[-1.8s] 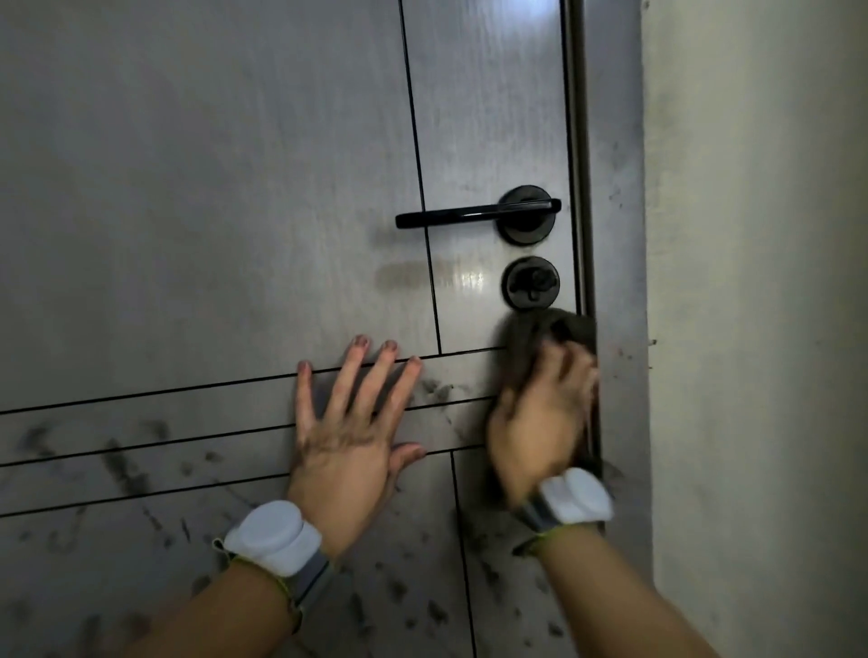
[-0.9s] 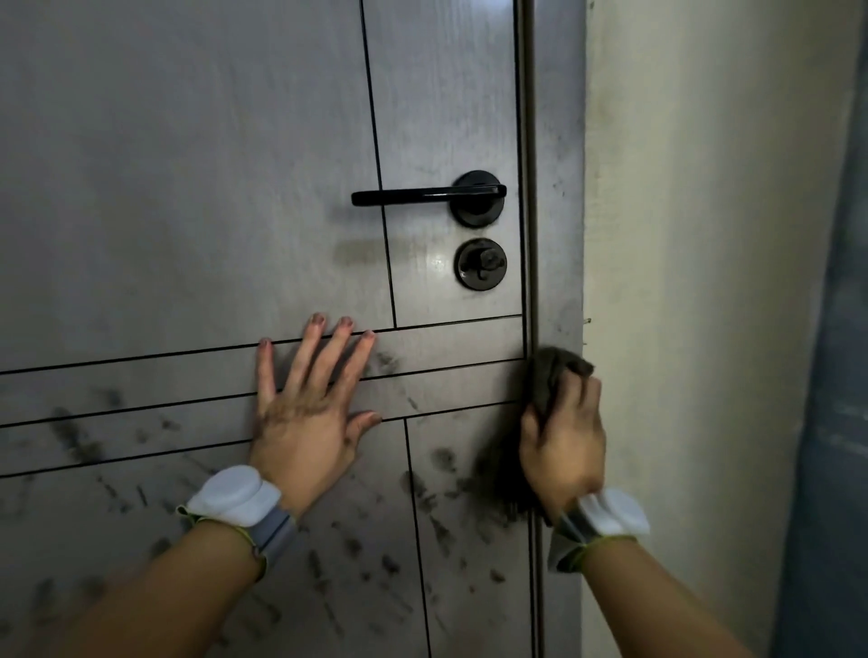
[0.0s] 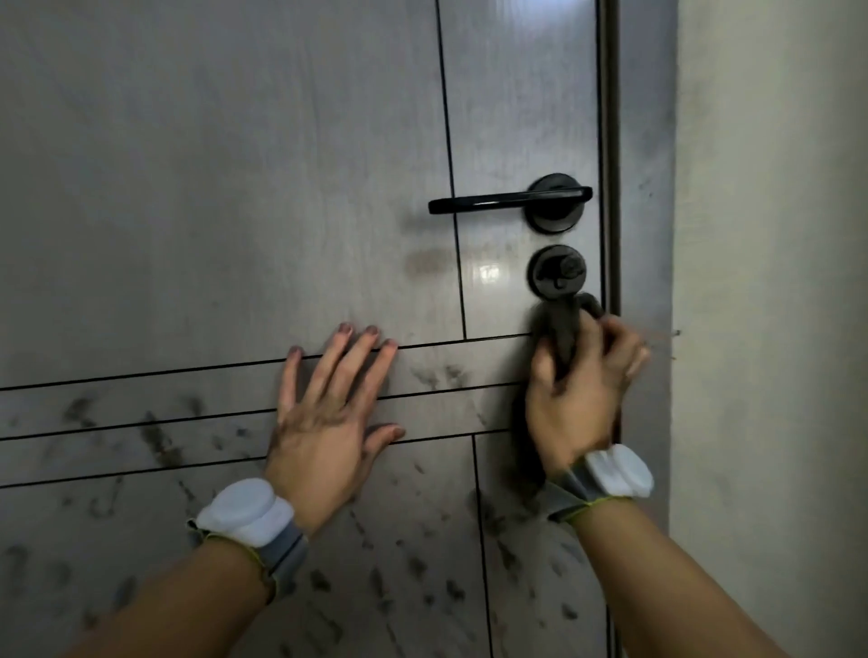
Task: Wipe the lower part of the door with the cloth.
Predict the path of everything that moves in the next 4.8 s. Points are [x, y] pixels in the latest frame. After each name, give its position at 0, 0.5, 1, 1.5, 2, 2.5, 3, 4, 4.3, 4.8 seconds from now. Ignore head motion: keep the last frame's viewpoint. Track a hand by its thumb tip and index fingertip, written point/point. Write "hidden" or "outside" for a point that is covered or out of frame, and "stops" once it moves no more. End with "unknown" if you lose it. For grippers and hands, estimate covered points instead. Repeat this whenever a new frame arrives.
dark gray cloth: [562, 332] [528, 328] [349, 372] [329, 359] [183, 390] [170, 378] [152, 377] outside outside outside
left hand: [396, 422]/[380, 340] [400, 426]/[382, 345] [314, 430]/[292, 353] [302, 436]/[286, 361] [153, 481]/[124, 408] [80, 470]/[59, 409] [24, 490]/[15, 434] outside outside outside
right hand: [543, 354]/[571, 316] [505, 358]/[538, 317] [358, 416]/[352, 361] [342, 405]/[332, 350] [206, 435]/[195, 384] [195, 403]/[169, 354] [173, 399]/[155, 354] outside outside outside

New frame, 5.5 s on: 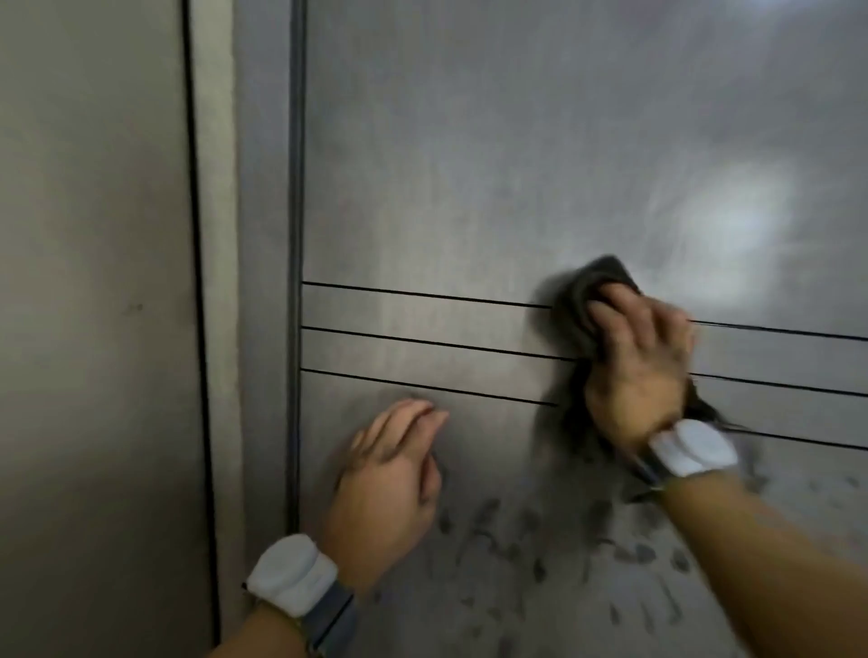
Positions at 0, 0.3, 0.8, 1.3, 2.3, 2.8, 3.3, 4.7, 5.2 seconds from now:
dark gray cloth: [586, 305] [645, 453] outside outside outside outside outside [745, 451] [659, 446]
left hand: [423, 467]/[440, 416] [565, 480]/[579, 426] outside outside outside outside [841, 561]/outside [655, 516]/[679, 431] [596, 501]/[616, 436]
right hand: [598, 358]/[589, 300] [689, 497]/[644, 455] outside outside outside outside outside [739, 498]/[763, 433] [636, 498]/[669, 431]

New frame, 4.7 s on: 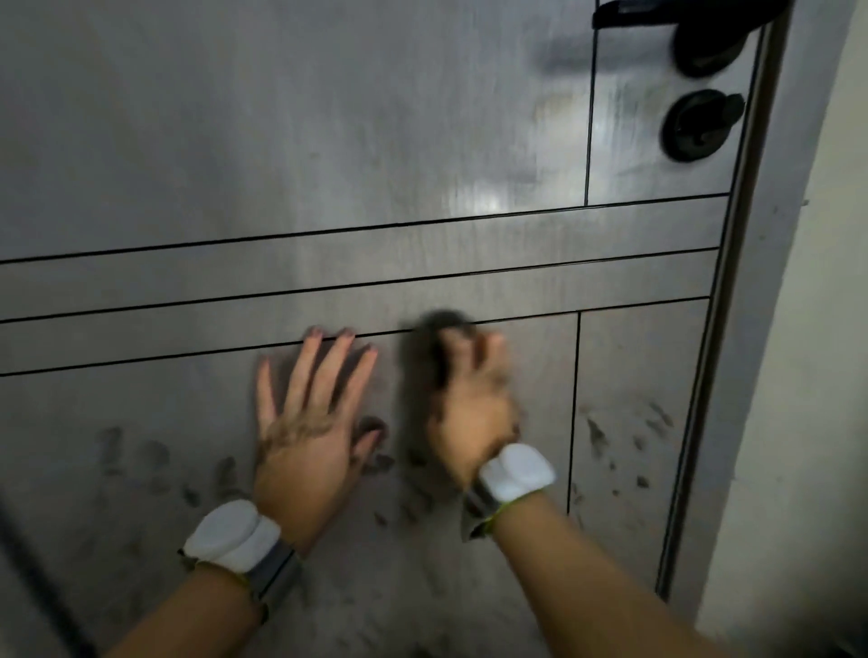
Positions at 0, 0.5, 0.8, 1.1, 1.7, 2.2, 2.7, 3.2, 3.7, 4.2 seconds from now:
dark gray cloth: [442, 346] [359, 363] [466, 311] [332, 354] [275, 359] [101, 361] outside outside [2, 548] [91, 620]
left hand: [374, 428]/[364, 344] [307, 432]/[301, 365] [288, 438]/[274, 368] [239, 464]/[237, 403] [142, 507]/[113, 446] [100, 520]/[41, 477] [40, 544]/outside outside outside [90, 649]/[69, 630]
right hand: [443, 390]/[453, 325] [354, 417]/[355, 346] [455, 348]/[490, 307] [351, 377]/[348, 323] [278, 395]/[285, 333] [118, 392]/[98, 333] [44, 460]/outside [10, 481]/outside [51, 551]/[4, 509] [133, 637]/[91, 610]

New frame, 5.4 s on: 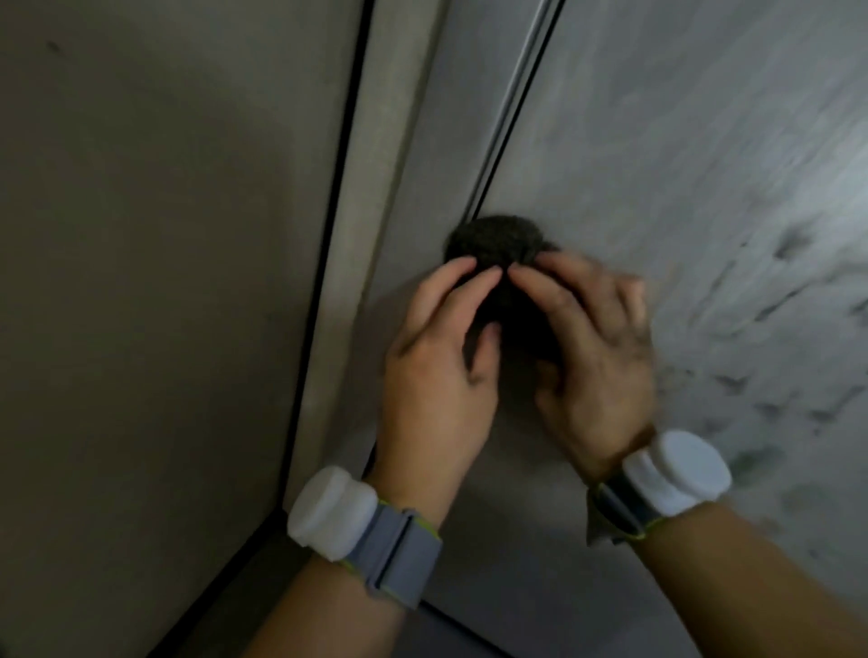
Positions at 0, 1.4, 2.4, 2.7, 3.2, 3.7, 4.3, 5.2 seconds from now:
dark gray cloth: [505, 278] [729, 194] [643, 422] [640, 356] [541, 499] [693, 441] outside outside
left hand: [489, 328]/[489, 270] [696, 255]/[726, 153] [603, 457]/[624, 401] [610, 397]/[625, 344] [521, 538]/[533, 505] [655, 450]/[687, 405] outside outside
right hand: [550, 339]/[527, 267] [838, 280]/[757, 186] [719, 490]/[649, 416] [707, 422]/[643, 355] [581, 540]/[548, 515] [789, 516]/[694, 420] outside outside

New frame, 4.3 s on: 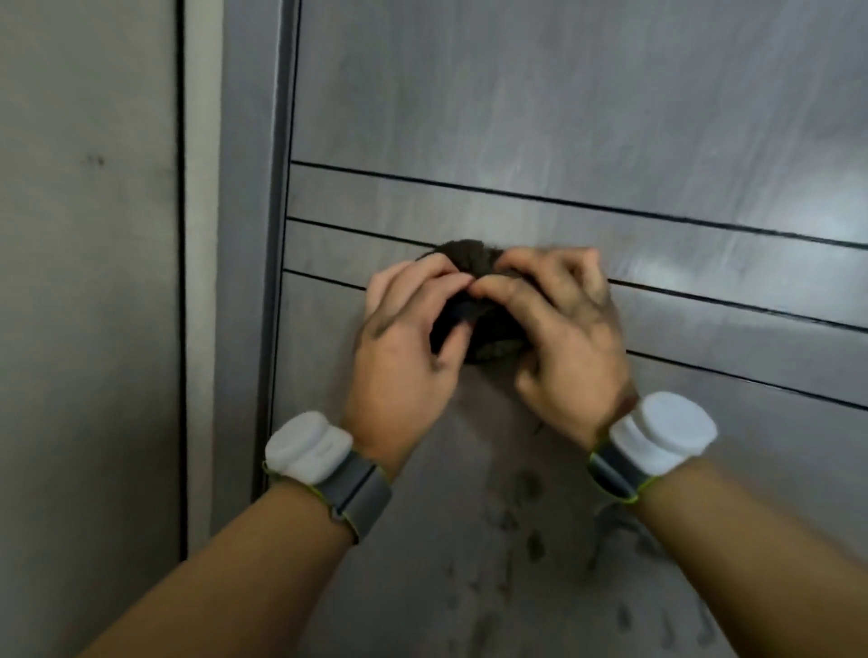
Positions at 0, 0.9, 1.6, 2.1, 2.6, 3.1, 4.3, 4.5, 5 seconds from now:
dark gray cloth: [477, 304] [481, 471] [496, 498] [473, 572] [482, 571] outside outside outside outside
left hand: [457, 322]/[462, 278] [446, 502]/[467, 453] [458, 528]/[483, 483] [443, 590]/[455, 549] [452, 595]/[458, 546] outside outside outside outside
right hand: [523, 322]/[487, 277] [539, 548]/[493, 470] [550, 554]/[505, 494] [513, 620]/[478, 566] [540, 618]/[495, 554] outside outside outside outside

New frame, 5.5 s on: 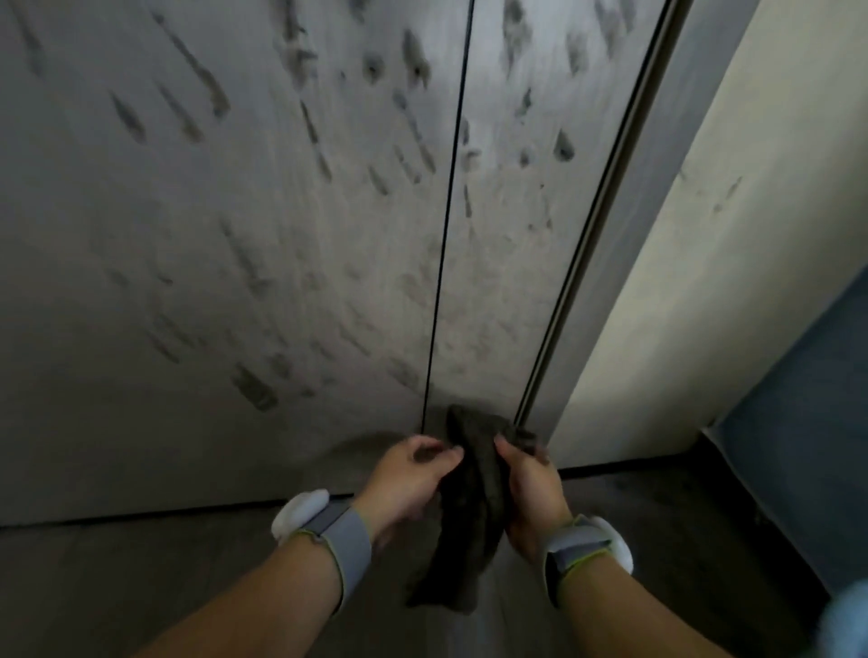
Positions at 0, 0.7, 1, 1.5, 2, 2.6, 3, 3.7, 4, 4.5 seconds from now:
dark gray cloth: [472, 495] [401, 438] [472, 414] [420, 400] [407, 384] [379, 380] [434, 325] [541, 309] [476, 296] [547, 248]
left hand: [462, 448]/[454, 450] [350, 451]/[359, 454] [357, 400]/[362, 383] [348, 390]/[372, 330] [333, 356]/[329, 342] [279, 279]/[308, 319] [321, 306]/[320, 315] [372, 284]/[367, 243] [387, 265]/[415, 201] [425, 186]/[456, 44]
right hand: [492, 444]/[487, 438] [415, 428]/[436, 410] [478, 412]/[496, 404] [421, 393]/[449, 371] [400, 387]/[442, 364] [399, 370]/[427, 352] [428, 345]/[447, 310] [524, 325]/[580, 313] [481, 329]/[494, 283] [556, 238]/[592, 215]

